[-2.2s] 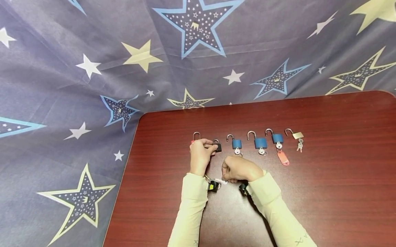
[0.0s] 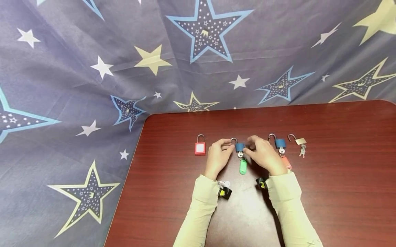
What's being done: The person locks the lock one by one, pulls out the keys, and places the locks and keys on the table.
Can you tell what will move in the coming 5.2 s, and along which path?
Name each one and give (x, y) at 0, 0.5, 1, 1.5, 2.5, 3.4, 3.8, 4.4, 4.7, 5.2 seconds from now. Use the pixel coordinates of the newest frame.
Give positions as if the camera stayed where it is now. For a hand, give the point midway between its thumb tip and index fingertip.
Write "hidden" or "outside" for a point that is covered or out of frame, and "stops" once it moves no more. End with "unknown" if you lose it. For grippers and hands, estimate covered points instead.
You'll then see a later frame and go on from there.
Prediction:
small blue padlock: (240, 146) (241, 146) (240, 146) (240, 147) (238, 145) (235, 148) (234, 148) (230, 143) stops
left hand: (227, 143) (231, 147) (231, 148) (231, 148) (226, 138) (227, 139) (226, 139) (220, 135) stops
right hand: (240, 144) (237, 146) (237, 145) (237, 145) (235, 140) (232, 143) (231, 143) (223, 148) (224, 147) (227, 144)

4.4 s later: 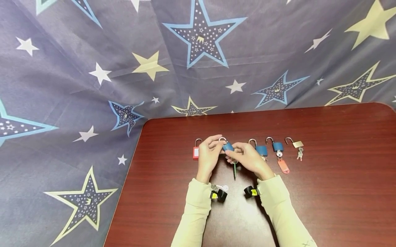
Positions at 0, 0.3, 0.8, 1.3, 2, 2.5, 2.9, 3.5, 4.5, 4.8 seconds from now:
small blue padlock: (227, 147) (227, 147) (230, 146) (231, 146) (233, 145) (232, 144) (234, 140) (229, 139) stops
keys with green tag: (235, 168) (237, 164) (238, 159) (242, 156) (243, 155) (242, 155) (243, 154) (243, 152) (237, 153) (237, 154)
left hand: (218, 139) (217, 138) (217, 140) (220, 142) (225, 141) (223, 140) (227, 143) (221, 140) stops
right hand: (221, 151) (222, 151) (224, 147) (225, 145) (227, 145) (225, 145) (227, 142) (230, 144) stops

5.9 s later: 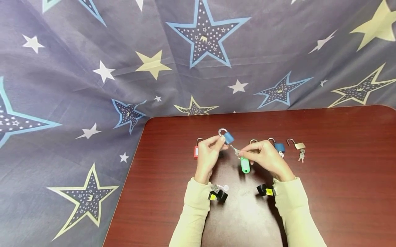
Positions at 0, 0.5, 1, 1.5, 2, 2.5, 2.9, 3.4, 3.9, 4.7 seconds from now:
small blue padlock: (228, 138) (226, 138) (233, 143) (235, 147) stops
keys with green tag: (243, 161) (250, 173) (251, 184) (251, 188) (252, 189) (251, 190) (251, 190) (255, 194) stops
left hand: (219, 137) (217, 137) (224, 140) (227, 145) (229, 145) (228, 145) (228, 145) (230, 147) (233, 141) (248, 143)
right hand: (233, 153) (238, 166) (240, 177) (241, 181) (241, 182) (241, 182) (241, 181) (241, 178) (244, 160) (260, 144)

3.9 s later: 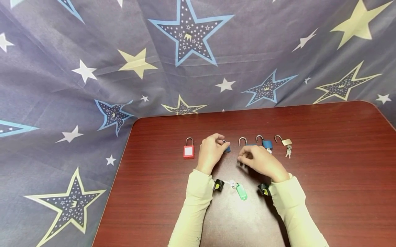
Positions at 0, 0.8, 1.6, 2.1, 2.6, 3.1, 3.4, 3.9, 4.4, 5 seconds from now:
large blue padlock: (251, 145) (251, 145) (251, 148) (250, 147) (249, 148) (250, 147) (248, 145) (246, 145) stops
left hand: (222, 140) (236, 141) (244, 150) (242, 149) (241, 150) (241, 148) (240, 145) (239, 144) (237, 141) (230, 134)
right hand: (233, 158) (249, 142) (248, 146) (248, 146) (246, 146) (246, 145) (245, 143) (243, 143) (240, 144) (239, 145)

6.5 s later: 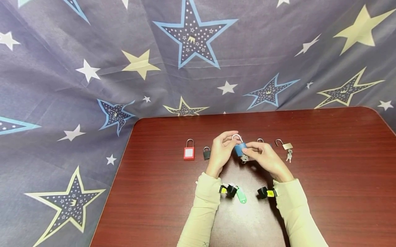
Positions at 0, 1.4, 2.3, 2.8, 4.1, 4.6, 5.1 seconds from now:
large blue padlock: (241, 149) (240, 149) (242, 148) (242, 146) (240, 142) (242, 142) (230, 134)
left hand: (233, 135) (231, 135) (234, 136) (234, 134) (230, 136) (232, 135) (218, 128)

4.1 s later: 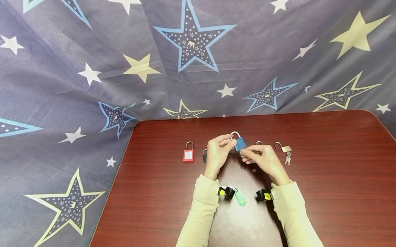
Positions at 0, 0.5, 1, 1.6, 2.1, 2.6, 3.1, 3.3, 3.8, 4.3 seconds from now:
large blue padlock: (239, 144) (241, 144) (229, 136) (232, 140) (239, 146) (241, 150) stops
silver keys on ring: (243, 154) (243, 154) (242, 156) (245, 166) (251, 180) (252, 182) stops
left hand: (229, 138) (231, 138) (217, 131) (223, 134) (232, 139) (234, 142) (232, 141) (233, 142) (234, 145) (233, 145)
right hand: (236, 151) (237, 153) (237, 157) (242, 166) (247, 179) stops

